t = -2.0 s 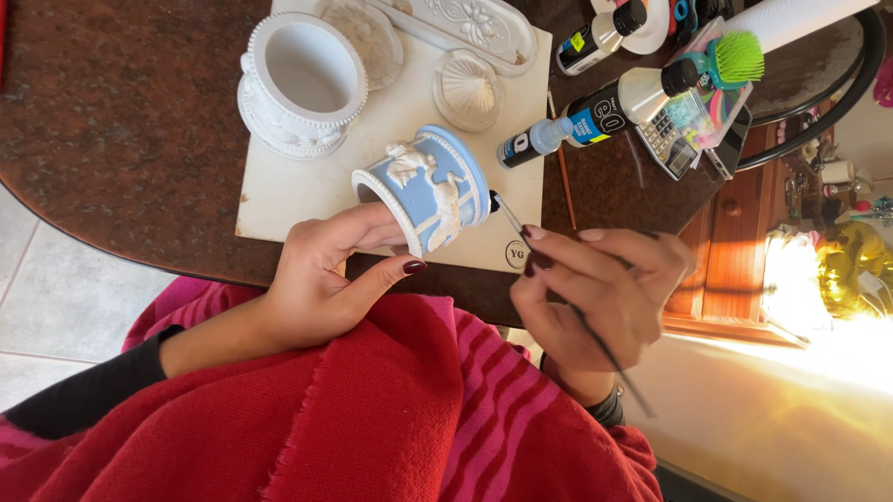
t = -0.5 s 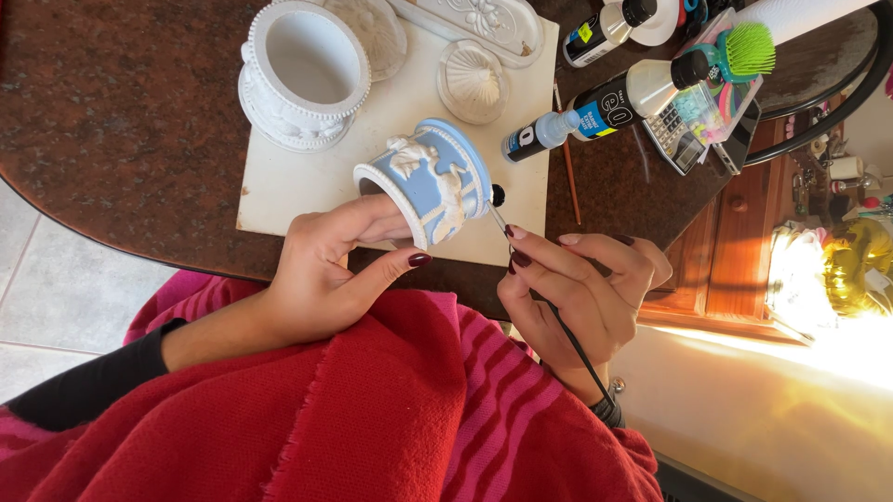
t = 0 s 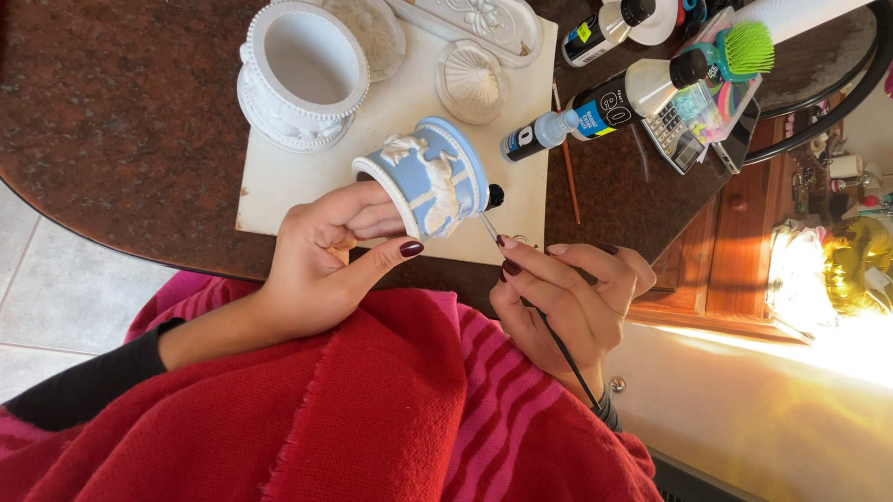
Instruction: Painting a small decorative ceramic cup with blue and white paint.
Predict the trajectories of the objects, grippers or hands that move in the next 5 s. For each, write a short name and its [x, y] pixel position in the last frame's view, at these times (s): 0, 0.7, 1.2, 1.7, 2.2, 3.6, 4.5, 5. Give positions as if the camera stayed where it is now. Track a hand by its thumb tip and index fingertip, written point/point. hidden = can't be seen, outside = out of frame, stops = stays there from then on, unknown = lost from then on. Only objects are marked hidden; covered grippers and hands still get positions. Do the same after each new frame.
blue and white ceramic cup with horse relief: [423, 179] [453, 163] [457, 190] [426, 189] [422, 188] [529, 125] [530, 133] [600, 163]
thin black-handled paintbrush: [541, 314] [547, 228] [534, 229] [710, 138] [659, 124] outside outside outside
left hand: [403, 246]/[410, 191] [409, 219]/[440, 149] [436, 276]/[446, 245] [424, 270]/[428, 237] [422, 269]/[425, 232] [488, 232]/[517, 184] [516, 247]/[537, 203] [574, 286]/[595, 229]
right hand: [510, 266]/[517, 279] [423, 265]/[550, 187] [420, 254]/[521, 191] [679, 123]/[652, 124] [631, 108]/[610, 118] outside outside outside

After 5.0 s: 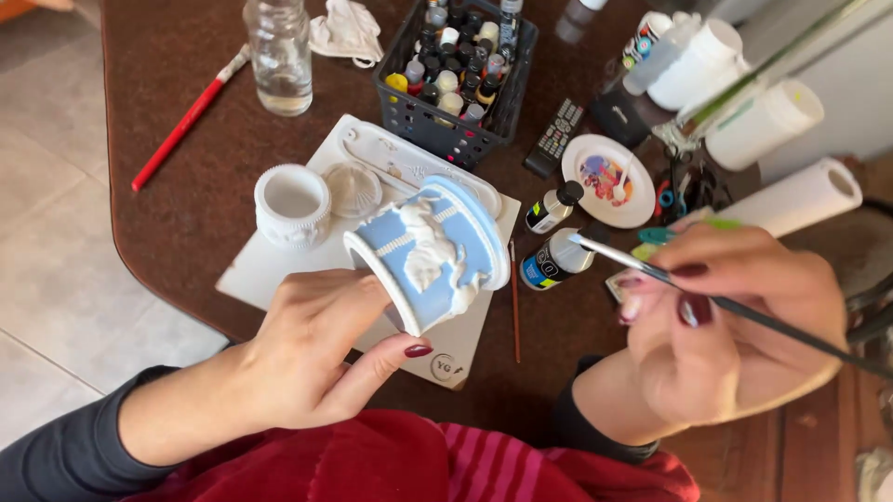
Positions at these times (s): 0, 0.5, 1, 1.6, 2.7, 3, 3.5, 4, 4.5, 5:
blue and white ceramic cup with horse relief: [427, 255] [430, 236] [461, 192] [465, 203] [458, 208] [457, 202] [458, 205] [455, 203] [450, 209] [432, 239]
thin black-handled paintbrush: [739, 307] [683, 386] [690, 343] [678, 316] [676, 310] [677, 317] [672, 326] [663, 320] [665, 268] [631, 228]
left hand: [413, 346]/[417, 297] [379, 306]/[412, 264] [404, 268]/[436, 226] [410, 269]/[428, 239] [405, 275]/[434, 237] [402, 267]/[442, 228] [396, 264]/[440, 230] [396, 260]/[440, 227] [384, 248]/[439, 221] [367, 257]/[413, 252]
right hand: [704, 297]/[713, 267] [634, 354]/[661, 355] [662, 334]/[685, 307] [618, 264]/[641, 267] [605, 254]/[618, 264] [609, 255]/[621, 266] [605, 268]/[614, 280] [601, 258]/[611, 275] [686, 274]/[679, 254] [604, 241]/[567, 267]

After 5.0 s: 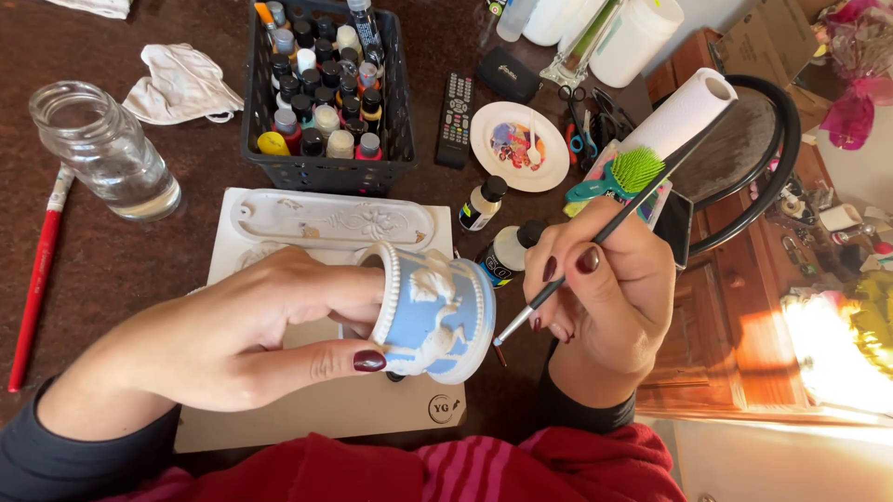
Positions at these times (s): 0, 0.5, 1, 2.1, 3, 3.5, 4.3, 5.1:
blue and white ceramic cup with horse relief: [427, 312] [426, 312] [425, 310] [414, 256] [409, 229] [410, 233] stops
thin black-handled paintbrush: [614, 223] [617, 222] [642, 238] [605, 230] [687, 359] [677, 370] stops
left hand: [371, 363]/[416, 336] [369, 361]/[418, 333] [369, 362]/[413, 335] [352, 299]/[408, 232] [379, 327]/[400, 279] [382, 331]/[396, 291] stops
right hand: [598, 249]/[565, 278] [589, 247]/[562, 276] [602, 272]/[570, 277] [592, 228]/[593, 229] [604, 301]/[635, 310] [596, 303]/[628, 321] stops

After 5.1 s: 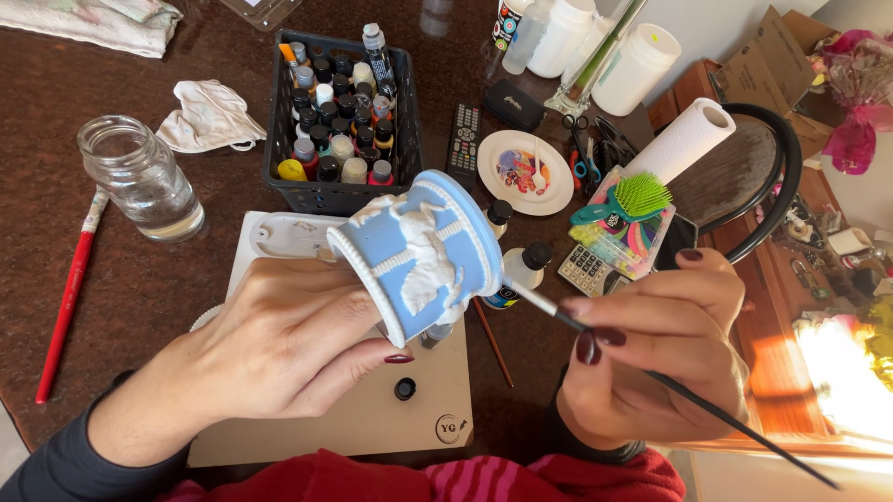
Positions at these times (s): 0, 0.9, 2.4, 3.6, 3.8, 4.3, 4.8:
blue and white ceramic cup with horse relief: [416, 257] [411, 252] [375, 228] [397, 262] [397, 261] [394, 260] [388, 254]
thin black-handled paintbrush: [670, 383] [654, 380] [598, 294] [581, 337] [582, 335] [577, 337] [573, 340]
left hand: [389, 349]/[404, 311] [383, 347]/[398, 298] [377, 303]/[385, 249] [430, 350]/[416, 318] [433, 349]/[416, 318] [426, 346]/[413, 309] [420, 345]/[403, 303]
right hand: [588, 317]/[618, 333] [571, 310]/[601, 332] [545, 290]/[541, 286] [542, 320]/[568, 290] [540, 320]/[570, 291] [538, 316]/[564, 292] [539, 322]/[561, 298]

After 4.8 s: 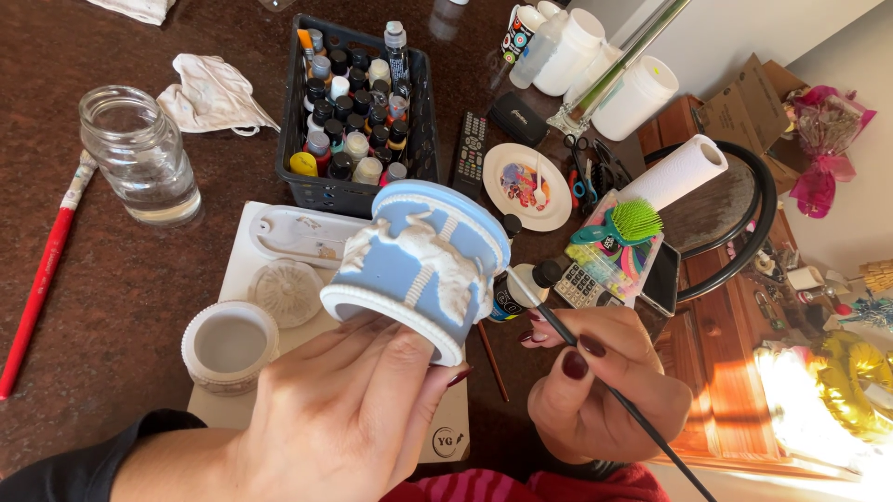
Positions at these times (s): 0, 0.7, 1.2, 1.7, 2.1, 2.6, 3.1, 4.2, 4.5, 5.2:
blue and white ceramic cup with horse relief: [417, 272] [415, 268] [415, 268] [413, 263] [412, 261] [412, 262] [410, 257] [444, 266] [438, 262] [432, 261]
thin black-handled paintbrush: [613, 388] [626, 388] [577, 366] [573, 366] [571, 375] [558, 389] [551, 396] [571, 391] [563, 394] [558, 384]
left hand: [443, 372]/[432, 328] [436, 372]/[426, 327] [436, 369]/[436, 320] [427, 367]/[431, 329] [437, 361]/[431, 318] [439, 362]/[426, 319] [432, 355]/[410, 329] [434, 349]/[456, 296] [433, 346]/[446, 297] [426, 344]/[441, 288]
right hand: [577, 364]/[601, 340] [633, 372]/[651, 359] [556, 339]/[578, 337] [557, 329]/[572, 333] [551, 336]/[567, 338] [545, 354]/[556, 351] [536, 359]/[546, 356] [546, 328]/[556, 318] [535, 334]/[547, 325] [533, 324]/[544, 314]

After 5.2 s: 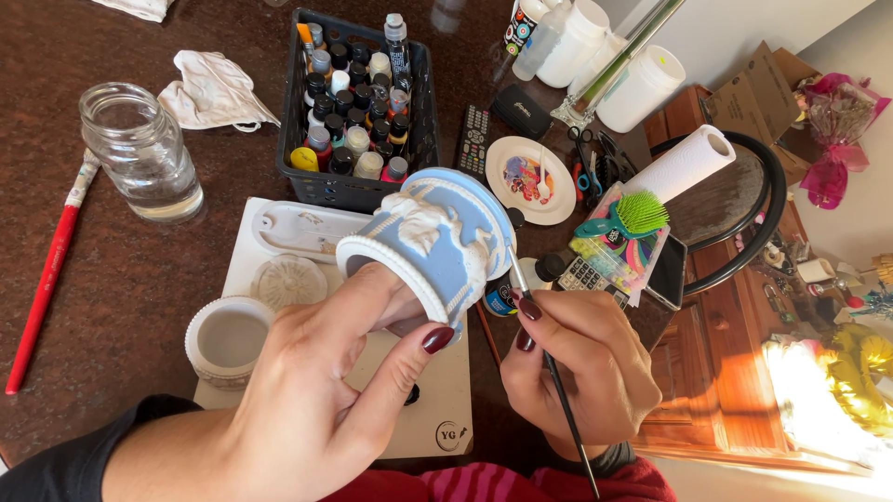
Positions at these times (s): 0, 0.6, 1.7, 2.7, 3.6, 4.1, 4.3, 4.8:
blue and white ceramic cup with horse relief: [427, 251] [425, 253] [415, 236] [411, 233] [411, 228] [410, 231] [407, 228] [402, 222]
thin black-handled paintbrush: [554, 372] [561, 380] [661, 291] [512, 314] [556, 377] [546, 369] [543, 370] [534, 376]
left hand: [422, 333]/[437, 278] [425, 333]/[434, 278] [385, 290]/[420, 214] [398, 284]/[427, 221] [414, 311]/[419, 254] [419, 316]/[420, 261] [415, 314]/[417, 258] [413, 307]/[413, 248]
right hand: [528, 314]/[540, 303] [537, 329]/[550, 315] [618, 284]/[614, 281] [478, 313]/[481, 313] [531, 345]/[545, 321] [523, 326]/[534, 305] [517, 322]/[529, 307] [510, 322]/[516, 306]

